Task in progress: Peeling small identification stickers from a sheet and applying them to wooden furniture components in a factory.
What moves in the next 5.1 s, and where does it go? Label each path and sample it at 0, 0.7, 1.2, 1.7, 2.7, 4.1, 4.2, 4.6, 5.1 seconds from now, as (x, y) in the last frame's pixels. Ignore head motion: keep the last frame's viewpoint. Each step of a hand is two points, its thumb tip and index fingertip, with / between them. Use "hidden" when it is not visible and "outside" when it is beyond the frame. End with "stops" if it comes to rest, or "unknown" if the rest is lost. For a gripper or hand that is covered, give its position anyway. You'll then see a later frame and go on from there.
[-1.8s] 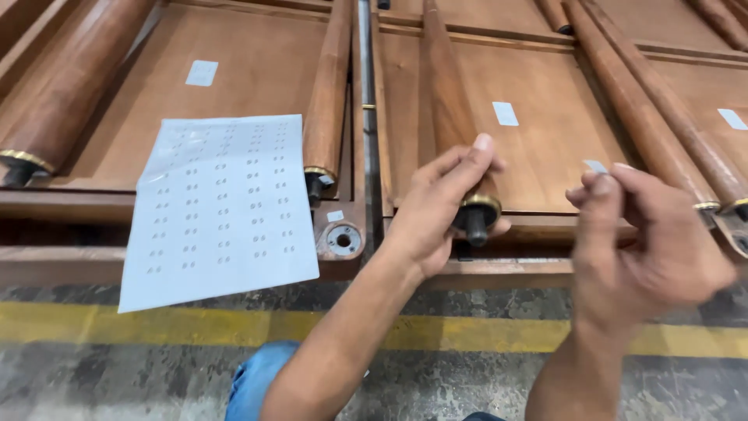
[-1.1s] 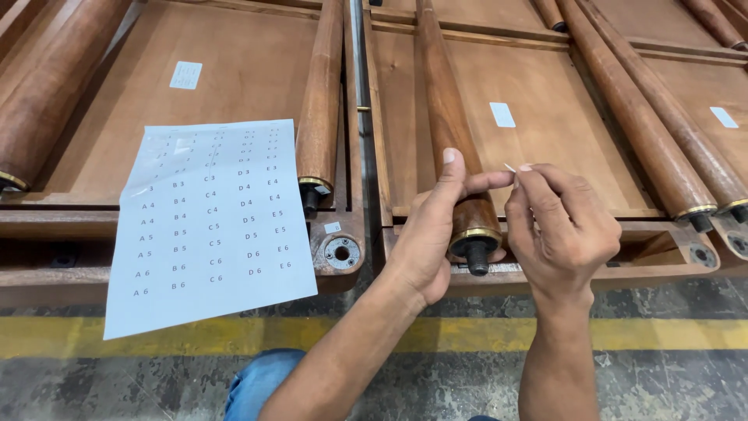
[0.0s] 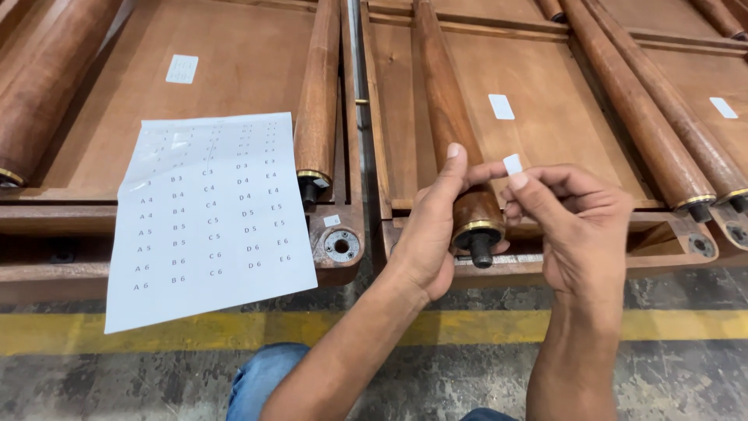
tapered wooden table leg: (450, 117) (439, 120) (423, 113) (431, 111) (440, 114) (447, 107) (448, 106) (443, 109) (442, 108)
small white sticker marked A: (513, 165) (499, 220) (491, 214) (494, 213) hidden (483, 211) stops
left hand: (452, 147)/(508, 165) (416, 131)/(498, 132) (399, 132)/(484, 126) (410, 130)/(489, 124) (430, 139)/(515, 145) (452, 144)/(503, 134) (451, 144)/(503, 134) (449, 145)/(502, 134) (440, 145)/(501, 138)
right hand: (524, 181)/(521, 174) (509, 227)/(522, 221) (495, 218)/(514, 217) (501, 213)/(517, 214) (492, 221)/(520, 224) (520, 200)/(510, 183) (521, 206)/(505, 192) (509, 222)/(514, 197) (466, 216)/(468, 162)

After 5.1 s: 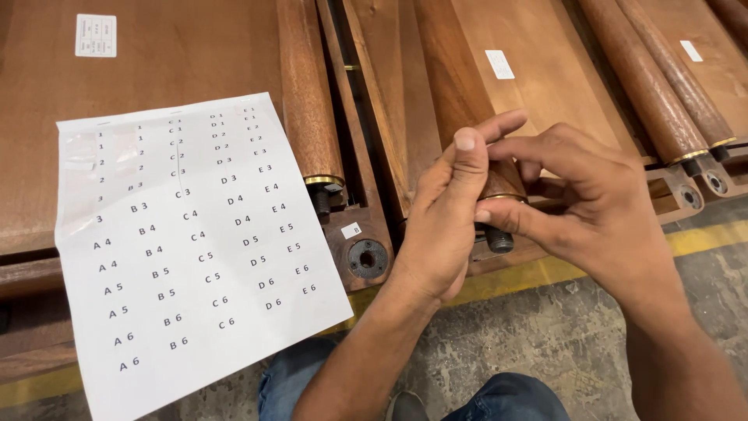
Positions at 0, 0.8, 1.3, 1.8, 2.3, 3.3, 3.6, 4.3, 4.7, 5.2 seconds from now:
tapered wooden table leg: (459, 84) (454, 83) (453, 84) (443, 76) (447, 78) (450, 76) (453, 74) (450, 74) (437, 61) (433, 68)
small white sticker marked A: (508, 208) (502, 209) (491, 210) (476, 211) (480, 204) (487, 204) (495, 212) (497, 198) (478, 174) (464, 170)
left hand: (466, 134)/(521, 119) (465, 133)/(521, 118) (459, 134)/(516, 119) (432, 122)/(499, 101) (440, 125)/(506, 105) (446, 121)/(503, 104) (454, 123)/(510, 104) (455, 124)/(406, 104) (522, 235)/(425, 80) (453, 289)/(371, 108)
right hand: (488, 211)/(490, 150) (512, 223)/(501, 169) (485, 210)/(482, 159) (511, 215)/(494, 166) (495, 204)/(496, 153) (500, 208)/(491, 161) (517, 218)/(502, 163) (454, 106)/(462, 102) (434, 98)/(435, 88) (427, 98)/(434, 88)

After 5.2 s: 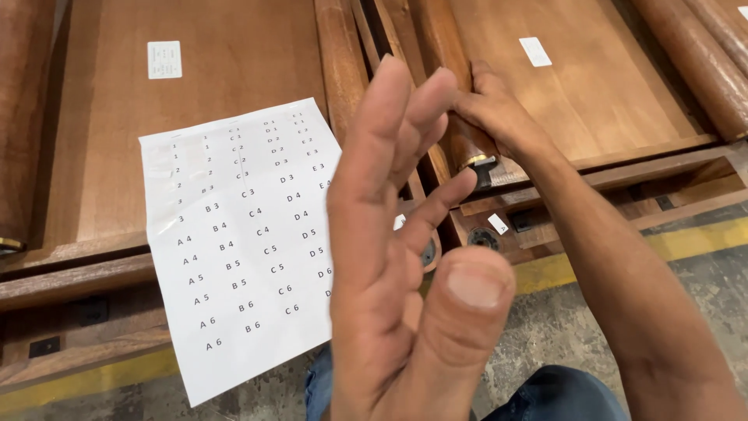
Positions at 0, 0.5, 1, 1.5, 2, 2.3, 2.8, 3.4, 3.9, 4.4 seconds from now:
tapered wooden table leg: (448, 61) (470, 99) (470, 99) (470, 99) (470, 99) (470, 99) (470, 99) (470, 99) hidden hidden
small white sticker marked A: (484, 161) hidden hidden hidden (652, 191) (652, 191) (652, 191) (652, 191) hidden hidden
left hand: (467, 278)/(385, 110) (486, 222)/(438, 138) (596, 270)/(643, 235) (563, 316)/(584, 303) (630, 311)/(633, 283) (658, 326)/(670, 303) (465, 403)/(444, 387) (344, 416)/(333, 405) (291, 404)/(288, 394) (361, 370)/(354, 364)
right hand: (443, 91)/(450, 80) (501, 95)/(532, 69) (657, 234)/(692, 201) (723, 200)/(742, 170) (666, 230)/(684, 193) (662, 221)/(675, 183) (679, 219)/(673, 190) (703, 231)/(687, 207) (708, 264)/(689, 266) (677, 248)/(689, 201)

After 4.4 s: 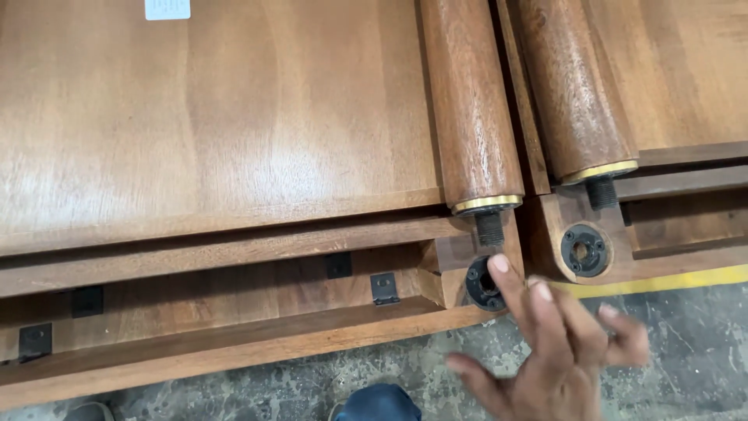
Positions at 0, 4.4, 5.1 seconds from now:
left hand: (139, 370)/(155, 355) outside outside

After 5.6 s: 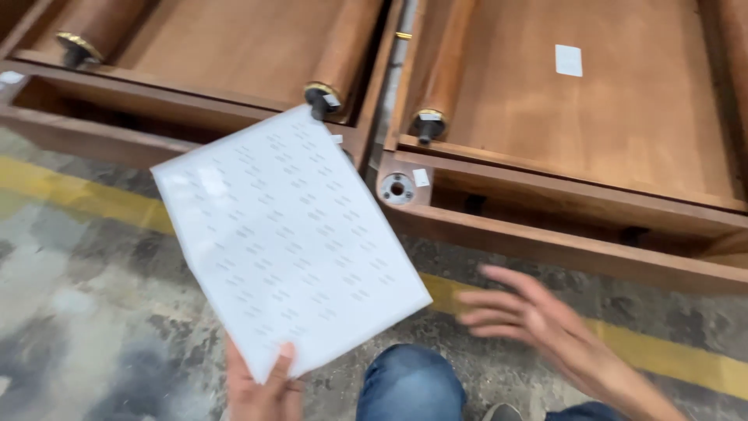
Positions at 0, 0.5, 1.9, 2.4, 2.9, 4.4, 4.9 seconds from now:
white printed sticker sheet: (290, 236) (490, 296) (600, 191) (611, 208) (602, 213) (605, 213) (601, 220)
small white sticker marked B: hidden hidden (607, 151) (623, 156) hidden hidden hidden
left hand: (288, 343)/(249, 299) (443, 396)/(413, 312) (590, 166)/(543, 98) (605, 179)/(614, 122) (593, 176)/(613, 142) (588, 174)/(608, 140) (599, 178)/(593, 129)
right hand: (524, 317)/(494, 277) (612, 342)/(593, 288) (625, 157)/(628, 137) (627, 170)/(632, 138) (624, 170)/(629, 145) (625, 176)/(630, 149) (617, 177)/(616, 154)

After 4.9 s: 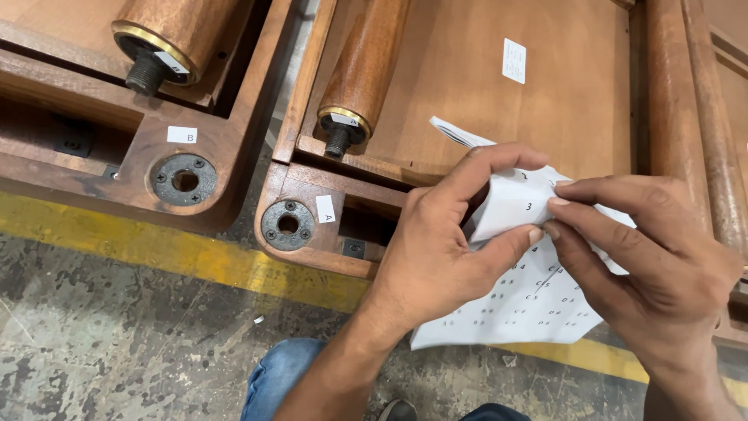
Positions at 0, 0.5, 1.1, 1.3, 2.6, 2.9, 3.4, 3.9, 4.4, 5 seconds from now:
white printed sticker sheet: (520, 251) (526, 251) (530, 256) (539, 252) (537, 254) (537, 254) (538, 254) (539, 252) (541, 252) (514, 234)
small white sticker marked B: hidden hidden hidden hidden hidden hidden hidden (546, 209) (547, 205) (578, 223)
left hand: (535, 234)/(536, 162) (538, 227)/(518, 121) (525, 233)/(532, 137) (528, 233)/(542, 160) (518, 237)/(540, 158) (520, 240)/(536, 163) (523, 242)/(528, 158) (515, 247)/(550, 153) (514, 245)/(539, 153) (512, 233)/(500, 167)
right hand: (554, 227)/(559, 201) (552, 225)/(562, 194) (549, 238)/(562, 201) (556, 239)/(574, 201) (559, 239)/(564, 213) (560, 236)/(572, 215) (577, 226)/(571, 207) (580, 215)/(559, 204) (571, 213)/(556, 196) (595, 219)/(596, 212)

